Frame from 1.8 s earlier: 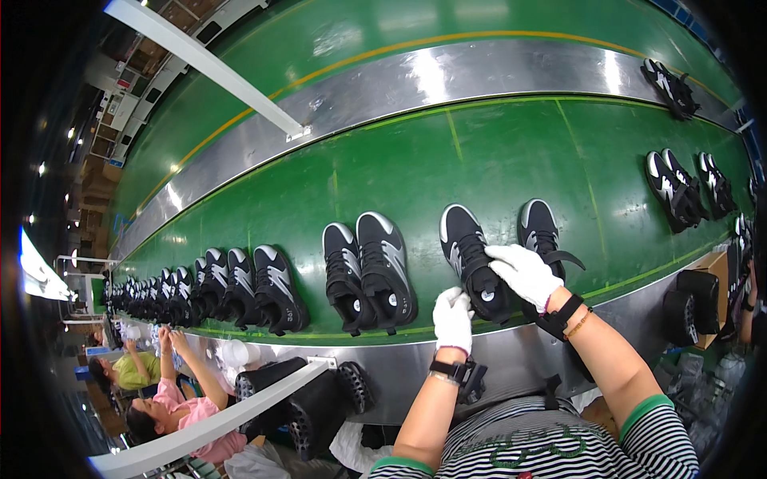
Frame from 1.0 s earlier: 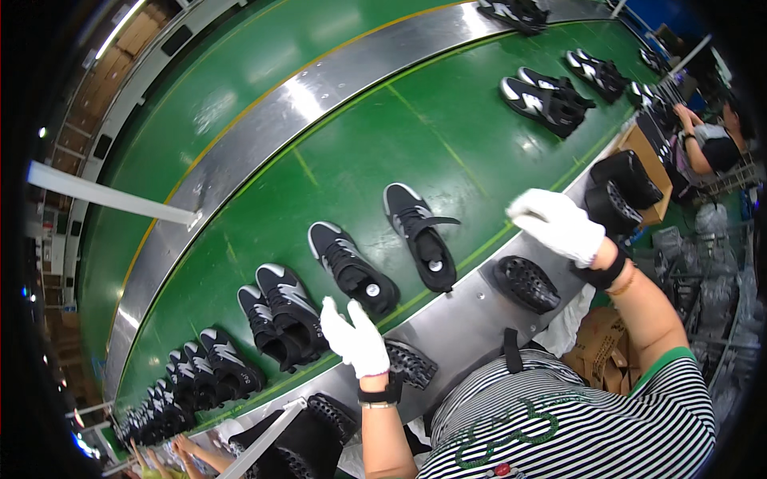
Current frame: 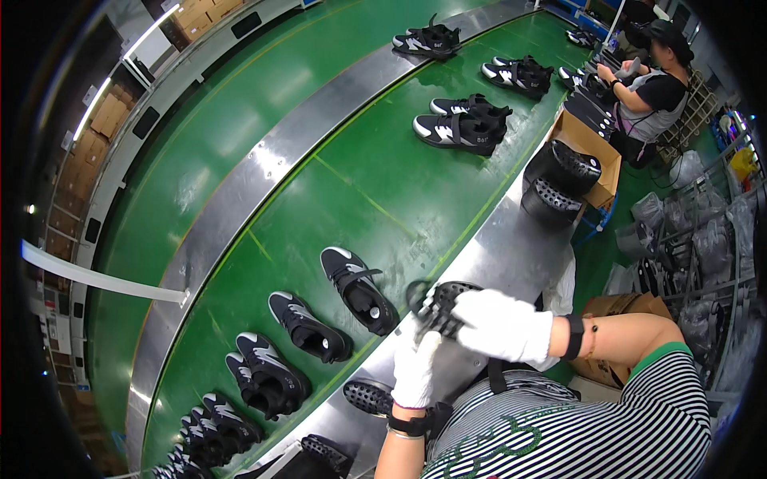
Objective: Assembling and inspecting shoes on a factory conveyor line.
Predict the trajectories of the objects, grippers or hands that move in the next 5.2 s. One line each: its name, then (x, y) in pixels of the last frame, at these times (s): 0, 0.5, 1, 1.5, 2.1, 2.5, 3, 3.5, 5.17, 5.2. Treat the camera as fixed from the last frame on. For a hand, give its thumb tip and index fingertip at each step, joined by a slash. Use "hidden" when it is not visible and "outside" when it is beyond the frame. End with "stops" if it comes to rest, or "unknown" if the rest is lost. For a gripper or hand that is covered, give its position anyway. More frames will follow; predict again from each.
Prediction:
black and grey strap sneaker: (358, 290) (358, 290) (354, 287) (336, 288) (357, 297) (359, 300) (349, 311) stops
black perforated shoe insert: (443, 310) (402, 308) (385, 309) hidden hidden hidden hidden hidden hidden hidden
short stack of black shoe inserts: (468, 300) (468, 300) (468, 300) (468, 300) (468, 300) (468, 300) (468, 300) (493, 282) (373, 435) (373, 435)
large white woven sack: outside outside outside outside outside outside outside hidden (405, 477) (405, 477)
left hand: (431, 332)/(425, 317) (383, 322)/(381, 315) (364, 307)/(349, 289) (359, 298)/(353, 294) (377, 317)/(360, 304) (372, 320)/(355, 308) (358, 356)/(341, 354) (440, 348)/(422, 338) (448, 462)/(447, 463) (445, 463)/(444, 463)
right hand: (465, 332)/(462, 319) (425, 321)/(419, 299) (405, 313)/(400, 299) (369, 300)/(368, 291) (373, 300)/(365, 284) (372, 283)/(372, 281) (407, 274)/(405, 266) (513, 302)/(513, 267) (428, 454)/(412, 462) (428, 456)/(413, 463)

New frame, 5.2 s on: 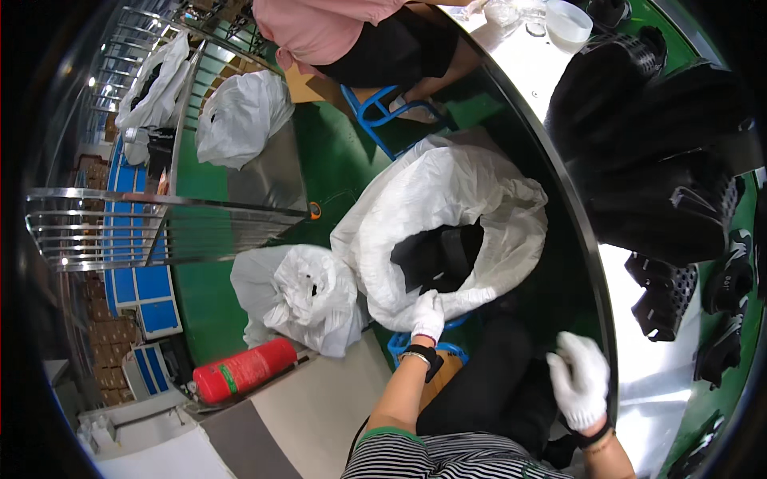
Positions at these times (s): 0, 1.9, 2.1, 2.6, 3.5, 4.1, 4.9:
large white woven sack: (439, 228) (555, 355) (555, 355) (555, 355) (415, 219) (452, 221) (426, 228)
left hand: (441, 295)/(435, 288) (559, 433)/(598, 377) (553, 385)/(579, 362) (403, 281)/(404, 271) (372, 234)/(372, 224) (391, 245)/(389, 240) (366, 263)/(366, 263)

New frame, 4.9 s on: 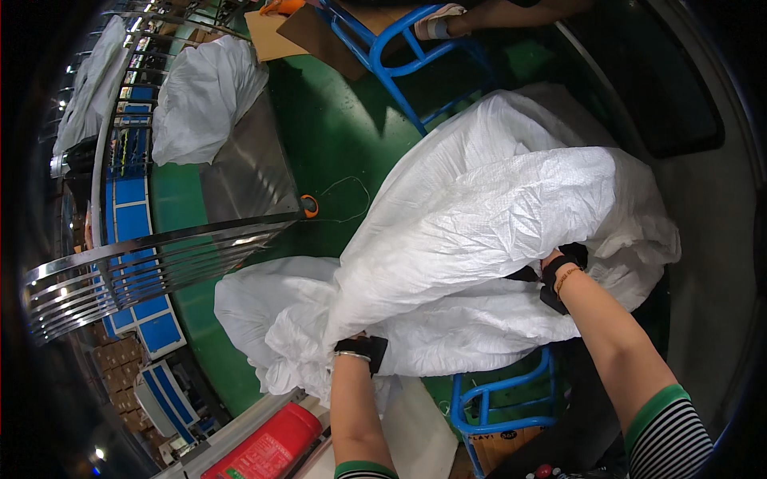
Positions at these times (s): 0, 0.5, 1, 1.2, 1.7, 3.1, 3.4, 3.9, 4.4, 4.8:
tall stack of black shoe inserts: hidden (499, 256) (499, 292) (528, 340) (603, 475) (563, 419) (596, 441) hidden hidden hidden
large white woven sack: (497, 239) (499, 231) (477, 247) (513, 247) stops
left hand: (409, 304)/(405, 296) (429, 275)/(430, 271) (447, 382)/(467, 365) (474, 368)/(502, 351) (541, 388)/(574, 359) (619, 356)/(664, 354) (680, 373)/(702, 383) unknown
right hand: (488, 260)/(506, 240) (490, 259)/(501, 243) (510, 302)/(526, 263) (546, 412)/(593, 342) unknown

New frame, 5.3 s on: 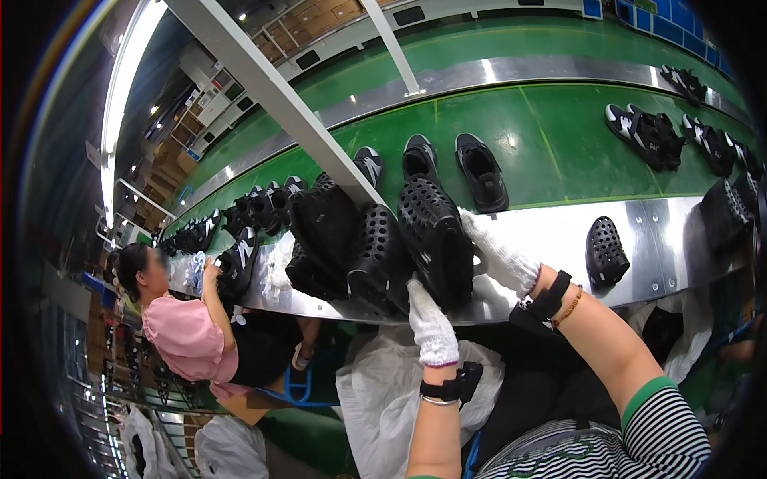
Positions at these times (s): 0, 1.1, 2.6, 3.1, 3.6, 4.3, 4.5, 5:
tall stack of black shoe inserts: (435, 243) (514, 246) (503, 247) (528, 257) (492, 266) (464, 271) (471, 270) (494, 232)
medium stack of black shoe inserts: hidden hidden hidden hidden (559, 260) (537, 266) (527, 264) hidden
left hand: (410, 283)/(420, 272) (499, 294)/(484, 279) (473, 275)/(462, 262) (477, 271)/(476, 268) (485, 275)/(476, 265) (433, 307)/(443, 294) (432, 303)/(444, 294) (481, 262)/(457, 241)
right hand: (467, 214)/(453, 227) (550, 249)/(531, 244) (526, 229)/(515, 225) (567, 243)/(553, 243) (584, 252)/(567, 248) (536, 255)/(531, 252) (519, 252)/(524, 238) (558, 243)/(524, 209)

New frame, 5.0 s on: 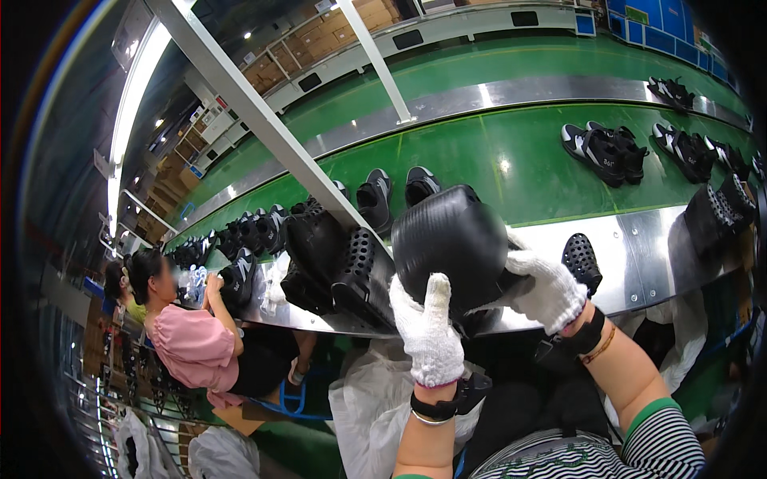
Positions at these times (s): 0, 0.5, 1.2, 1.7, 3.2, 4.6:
tall stack of black shoe inserts: (449, 249) (429, 262) (455, 287) (423, 296) (434, 275) (461, 265)
medium stack of black shoe inserts: hidden hidden (500, 269) (477, 277) (499, 248) (531, 245)
left hand: (435, 275)/(419, 258) (402, 286)/(397, 266) (420, 313)/(434, 300) (383, 321)/(401, 306) (403, 294)/(412, 279) (417, 275)/(435, 269)
right hand: (506, 256)/(482, 228) (527, 260)/(487, 245) (495, 284)/(498, 268) (465, 313)/(483, 265) (525, 247)/(516, 223) (562, 258)/(543, 226)

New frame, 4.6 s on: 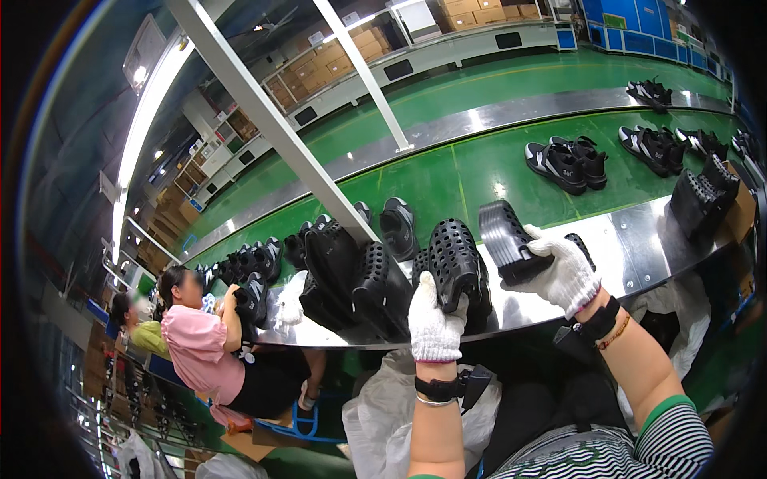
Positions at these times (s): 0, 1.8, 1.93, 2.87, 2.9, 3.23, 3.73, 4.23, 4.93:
tall stack of black shoe inserts: (457, 266) (472, 284) (472, 284) (433, 279) (433, 281) (431, 277) (431, 277) (431, 277) hidden
medium stack of black shoe inserts: (512, 242) (497, 274) (497, 274) (497, 274) (497, 274) (497, 274) (471, 283) (434, 364) hidden
left hand: (420, 273)/(435, 268) (508, 332)/(445, 323) (522, 325)/(458, 315) (462, 305)/(412, 308) (462, 306)/(411, 309) (466, 329)/(413, 329) (498, 372)/(486, 362) (508, 455)/(504, 456) (534, 381)/(530, 380)
right hand: (535, 245)/(519, 225) (438, 239)/(438, 218) (431, 258)/(428, 235) (431, 239)/(429, 225) (428, 243)/(428, 229) (473, 228)/(474, 200) (507, 292)/(511, 258) (609, 247)/(609, 223) (608, 243)/(609, 225)

